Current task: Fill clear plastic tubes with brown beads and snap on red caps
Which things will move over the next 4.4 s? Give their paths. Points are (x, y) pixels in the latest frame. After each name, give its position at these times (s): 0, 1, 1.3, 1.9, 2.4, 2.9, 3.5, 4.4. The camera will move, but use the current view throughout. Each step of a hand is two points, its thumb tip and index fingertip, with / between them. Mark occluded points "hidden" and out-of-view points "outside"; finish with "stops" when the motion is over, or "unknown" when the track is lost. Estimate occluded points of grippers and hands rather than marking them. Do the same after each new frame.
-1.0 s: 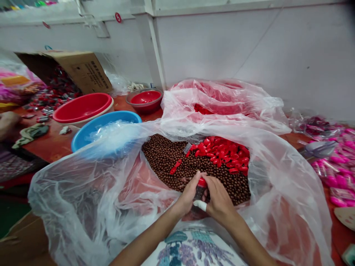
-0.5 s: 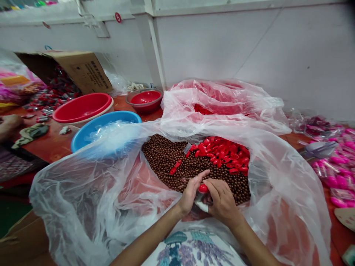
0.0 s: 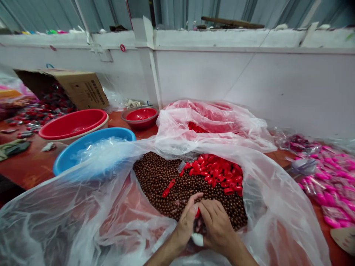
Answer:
bead-filled clear tube with red cap: (197, 219) (204, 242) (203, 243) (201, 245) stops
clear plastic tube: (181, 166) (181, 166) (181, 166) (181, 166) (181, 179) (188, 199) (201, 209) (205, 206)
red plastic cap: hidden hidden (208, 174) (215, 200) (219, 220) (220, 219) (221, 220) (223, 213)
left hand: (196, 204)/(201, 195) (216, 241)/(218, 247) unknown
right hand: (199, 229)/(196, 207) (210, 164)/(208, 163) (213, 173)/(211, 171) (219, 195)/(214, 187) (219, 207)/(210, 198) (226, 228)/(216, 210) (233, 235)/(219, 210) (230, 211)/(231, 201)

